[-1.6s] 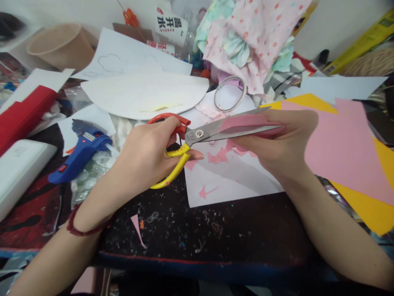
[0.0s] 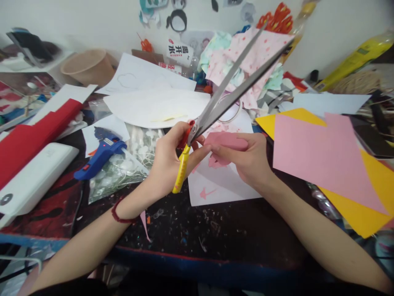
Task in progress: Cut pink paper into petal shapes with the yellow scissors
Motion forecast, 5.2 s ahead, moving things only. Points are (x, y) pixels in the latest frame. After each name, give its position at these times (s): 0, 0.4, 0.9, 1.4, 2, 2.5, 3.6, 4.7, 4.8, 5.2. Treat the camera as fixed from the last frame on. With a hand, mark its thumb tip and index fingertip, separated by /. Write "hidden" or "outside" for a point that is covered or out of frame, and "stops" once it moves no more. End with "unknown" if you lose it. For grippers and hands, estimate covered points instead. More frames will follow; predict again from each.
scissors with yellow and red handles: (196, 130) (194, 132) (197, 130) (206, 143) (204, 140) (205, 140) stops
small pink paper petal cutout: (224, 145) (221, 146) (219, 143) (259, 114) (249, 121) (233, 131) (226, 133) (231, 135) stops
left hand: (211, 148)/(200, 142) (207, 147)/(195, 143) (203, 143)/(191, 139) (206, 152)/(193, 145) (206, 147)/(191, 143) (205, 148)/(193, 146) (203, 152)/(195, 147) (205, 152)/(191, 148) stops
right hand: (211, 147)/(211, 148) (208, 148)/(209, 154) (216, 141)/(215, 146) (257, 112)/(257, 120) (246, 123)/(251, 126) (234, 133)/(237, 137) (224, 138)/(227, 141) (227, 139)/(230, 135) (227, 140)/(230, 135) (229, 141)/(232, 138)

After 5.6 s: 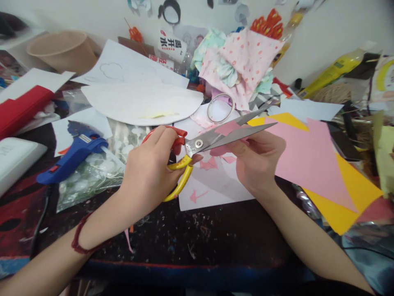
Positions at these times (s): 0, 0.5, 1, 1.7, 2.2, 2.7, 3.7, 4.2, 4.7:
scissors with yellow and red handles: (199, 144) (198, 145) (189, 135) (197, 131) (193, 137) (195, 130) (207, 150) stops
small pink paper petal cutout: (228, 136) (230, 137) (232, 139) (217, 154) (215, 149) (236, 142) (251, 147) stops
left hand: (196, 154)/(180, 150) (192, 154)/(178, 152) (186, 150)/(167, 154) (209, 152)/(195, 155) (204, 148)/(192, 152) (203, 156)/(187, 141) (205, 166)/(192, 153) (210, 166)/(194, 154) (205, 166)/(192, 158)
right hand: (224, 142)/(227, 140) (227, 141)/(229, 137) (227, 133)/(231, 139) (210, 150)/(212, 158) (207, 143)/(211, 154) (224, 137)/(224, 146) (228, 143)/(232, 148) stops

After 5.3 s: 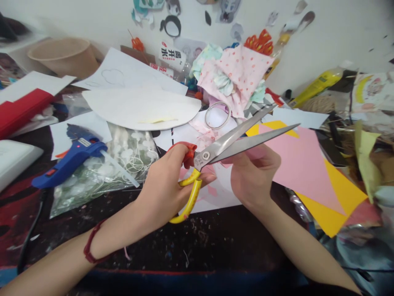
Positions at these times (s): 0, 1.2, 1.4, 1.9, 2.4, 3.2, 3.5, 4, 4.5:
scissors with yellow and red handles: (206, 155) (205, 157) (203, 156) (198, 152) (205, 158) stops
small pink paper petal cutout: (249, 154) (257, 151) (256, 151) (250, 149) (247, 152) (247, 154) (247, 154) (247, 154) (251, 154)
left hand: (205, 170)/(191, 164) (201, 170)/(184, 168) (201, 169)/(180, 170) (201, 167)/(188, 160) (207, 175)/(192, 168) (208, 175)/(188, 173) stops
right hand: (227, 150)/(232, 155) (235, 153)/(241, 154) (237, 149)/(245, 148) (235, 147)/(236, 148) (227, 156)/(234, 152) stops

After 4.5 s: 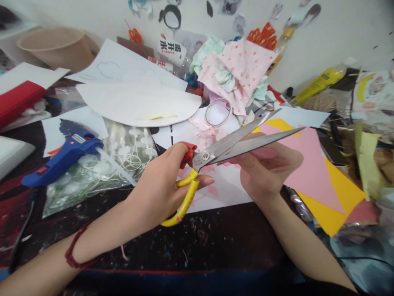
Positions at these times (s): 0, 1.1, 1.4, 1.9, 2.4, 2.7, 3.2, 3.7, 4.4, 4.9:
scissors with yellow and red handles: (206, 156) (206, 160) (204, 157) (193, 145) (175, 142) (184, 146) (187, 144) (202, 154) (206, 159) (207, 159)
small pink paper petal cutout: (255, 152) (261, 144) (264, 145) (250, 150) (222, 159) (221, 161) (218, 158) (246, 148) (244, 145) (244, 145)
left hand: (203, 173)/(187, 168) (204, 174)/(187, 168) (200, 171)/(183, 167) (199, 165)/(190, 161) (201, 159)/(186, 158) (202, 163)/(190, 163) (198, 160)/(185, 159) (207, 168)/(189, 162) (206, 172)/(188, 169) (208, 173)/(188, 171)
right hand: (229, 153)/(236, 150) (241, 154)/(251, 144) (239, 151)/(253, 143) (236, 148)/(236, 151) (211, 156)/(213, 161) (207, 158)/(209, 162) (207, 153)/(207, 156) (236, 144)/(239, 139) (233, 152)/(235, 147) (233, 153)/(235, 148)

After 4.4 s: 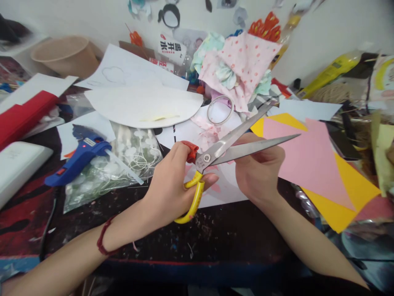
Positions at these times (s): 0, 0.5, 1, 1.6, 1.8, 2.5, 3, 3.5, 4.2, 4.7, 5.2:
scissors with yellow and red handles: (207, 158) (208, 158) (207, 159) (207, 159) (207, 159) (207, 160) (207, 161) (207, 161) (185, 124) hidden hidden
small pink paper petal cutout: (242, 144) (242, 144) (243, 145) (244, 144) (245, 144) (255, 144) (261, 144) (264, 144) (249, 146) hidden hidden
left hand: (208, 170)/(190, 168) (209, 171)/(190, 170) (208, 171)/(190, 168) (208, 170)/(191, 168) (207, 170)/(192, 167) (207, 172)/(192, 167) (204, 170)/(191, 168) (202, 168)/(184, 174) (194, 130)/(189, 144) unknown
right hand: (231, 152)/(233, 146) (232, 153)/(234, 147) (232, 152)/(235, 146) (233, 154)/(237, 148) (233, 153)/(239, 148) (237, 151)/(248, 146) (238, 149)/(247, 150) (240, 149)/(246, 154) (234, 137)/(236, 137) unknown

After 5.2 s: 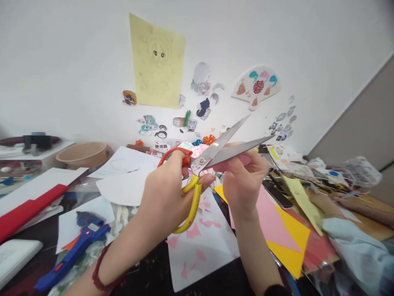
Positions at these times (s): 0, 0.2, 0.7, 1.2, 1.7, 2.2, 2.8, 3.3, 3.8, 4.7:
scissors with yellow and red handles: (201, 162) (203, 164) (206, 166) (206, 167) (207, 167) (208, 169) (205, 169) (193, 159) (176, 152) (150, 145)
small pink paper petal cutout: (233, 159) (236, 156) (239, 156) (237, 156) (238, 156) (240, 158) (244, 165) (227, 176) (211, 162) (196, 149)
left hand: (206, 173)/(189, 170) (209, 175)/(188, 170) (210, 179)/(190, 173) (212, 180)/(191, 174) (212, 180)/(191, 177) (210, 181)/(190, 180) (208, 180)/(181, 187) (215, 183)/(195, 183) (200, 170)/(183, 173) (178, 150)/(166, 161)
right hand: (226, 153)/(229, 152) (227, 156)/(230, 155) (228, 160)/(233, 159) (228, 159)/(232, 159) (230, 159)/(232, 163) (233, 160)/(237, 169) (230, 161)/(235, 167) (212, 172)/(217, 180) (211, 173)/(211, 170) (196, 164)/(196, 160)

